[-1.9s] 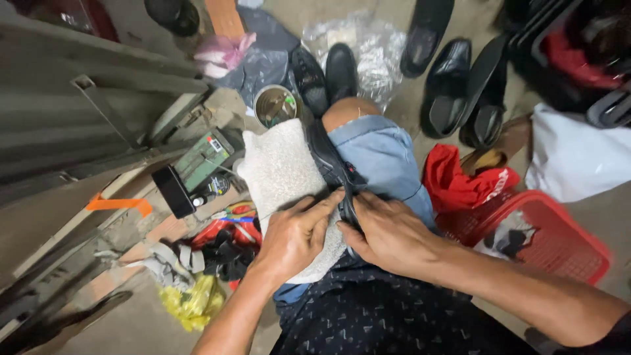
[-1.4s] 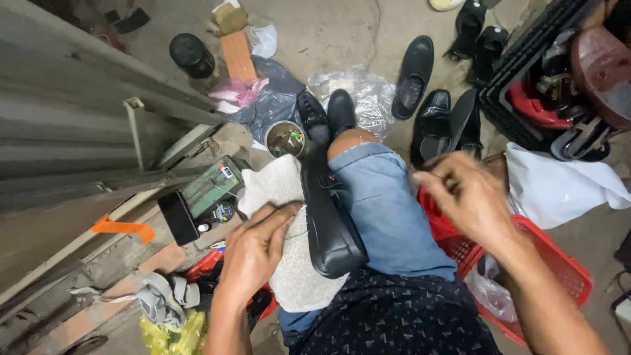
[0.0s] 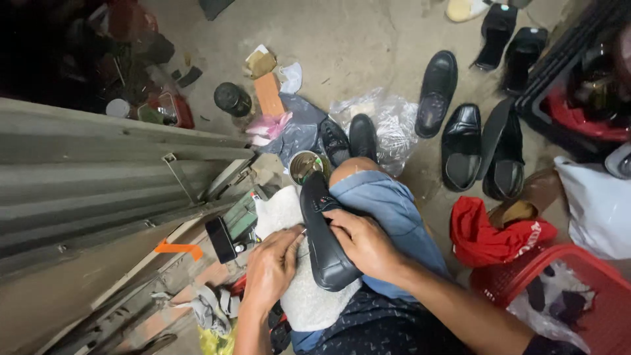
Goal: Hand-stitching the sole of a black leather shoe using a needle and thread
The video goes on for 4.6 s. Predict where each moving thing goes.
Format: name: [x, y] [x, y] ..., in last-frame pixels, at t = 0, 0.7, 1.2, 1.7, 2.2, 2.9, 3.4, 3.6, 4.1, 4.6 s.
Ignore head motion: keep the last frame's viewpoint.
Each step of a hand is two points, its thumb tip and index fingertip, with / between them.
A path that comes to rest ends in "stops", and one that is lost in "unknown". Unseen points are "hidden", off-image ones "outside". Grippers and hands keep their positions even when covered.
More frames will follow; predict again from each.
black leather loafer with red tag: [324, 234] [332, 234] [336, 235] [336, 240] [343, 239] [343, 239] [343, 239] [347, 239] [345, 239] [351, 235]
stitching awl needle: [302, 232] [307, 232] [305, 238] [293, 247] [281, 265] [310, 254] [293, 282] [286, 294] [312, 261] [320, 249]
black thread: hidden hidden hidden [308, 240] [310, 252] [292, 229] [311, 272] [305, 262] [320, 253] hidden
left hand: [300, 241]/[305, 235] [306, 236]/[309, 232] [322, 250]/[294, 250] [315, 250]/[281, 256] [292, 265]/[278, 280] [311, 253]/[314, 254] [313, 308]/[305, 332] [298, 289]/[299, 310] [317, 260]/[312, 260] [323, 255]/[321, 239]
right hand: [333, 228]/[321, 216] [338, 240]/[323, 224] [354, 249]/[333, 231] [346, 238]/[344, 247] [416, 241]/[400, 238] [421, 249]/[416, 276] [377, 240]/[373, 238] [378, 253]/[395, 263] [425, 248]/[432, 224] [377, 254]/[390, 260]

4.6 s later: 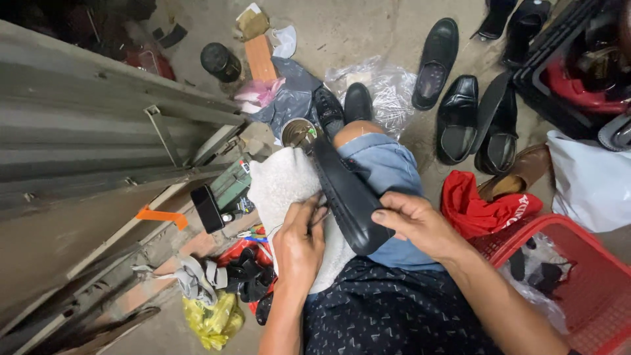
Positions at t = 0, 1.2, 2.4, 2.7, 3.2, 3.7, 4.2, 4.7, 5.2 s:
stitching awl needle: [317, 209] [319, 203] [301, 221] [296, 226] [310, 219] [326, 216] [291, 238] [347, 217] [341, 222]
black thread: hidden hidden [295, 210] [312, 211] [386, 196] [292, 214] [299, 213] stops
left hand: [321, 215]/[319, 199] [328, 200]/[329, 199] [243, 237]/[237, 227] [313, 219]/[307, 196] [315, 220]/[324, 207] [326, 214]/[339, 201] [300, 243]/[295, 225] [332, 247]/[337, 225] [327, 253]/[331, 229]
right hand: [375, 215]/[388, 222] [390, 215]/[386, 215] [363, 207]/[378, 217] [418, 208]/[426, 223] [415, 163]/[415, 181] [430, 180]/[427, 193] [357, 230]/[357, 218] [389, 217]/[382, 200] [376, 223]/[373, 215]

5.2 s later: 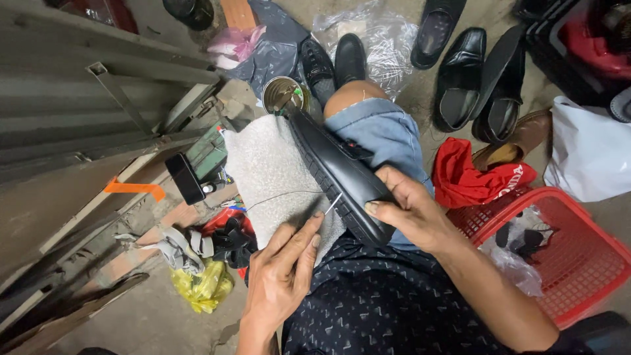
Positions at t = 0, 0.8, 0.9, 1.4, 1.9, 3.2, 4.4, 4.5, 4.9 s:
black leather loafer with red tag: [341, 176] [334, 177] [333, 177] [327, 167] [326, 165] [313, 183] [320, 178] stops
stitching awl needle: [330, 207] [313, 203] [313, 203] [324, 194] hidden [284, 185] [284, 186] [286, 188] [230, 219]
black thread: [282, 195] [282, 195] [282, 195] [282, 195] [282, 195] [341, 190] hidden hidden [280, 190]
left hand: [314, 242]/[319, 215] [299, 237]/[304, 209] [297, 235]/[306, 209] [309, 226]/[322, 195] [316, 209]/[337, 191] [285, 185]/[283, 205] [298, 192]/[287, 193] [297, 197]/[276, 201] [244, 219]/[237, 233]
right hand: [368, 206]/[366, 196] [338, 218]/[339, 198] [330, 223]/[339, 212] [336, 214]/[349, 209] [330, 209]/[350, 203] [361, 211]/[345, 206] [343, 185]/[340, 193] [340, 186]/[337, 195] [353, 195]/[338, 183]

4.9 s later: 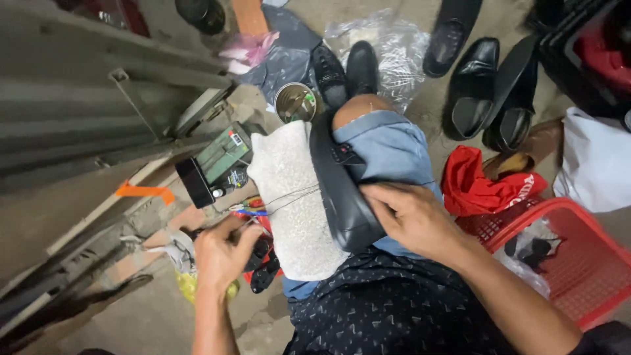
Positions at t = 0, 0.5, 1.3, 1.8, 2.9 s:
black leather loafer with red tag: [341, 185] [343, 185] [344, 192] [355, 192] [352, 192]
stitching awl needle: [245, 225] [259, 224] [308, 298] [290, 245] [182, 318]
black thread: [293, 196] [299, 189] [294, 198] [306, 203] [302, 207]
left hand: [260, 226]/[251, 239] [284, 220]/[276, 233] [319, 270]/[305, 297] [304, 229]/[296, 251] [129, 309]/[147, 322]
right hand: [371, 203]/[357, 191] [436, 199]/[426, 177] [372, 210]/[388, 216] [412, 205]/[430, 223] [379, 201]/[395, 210]

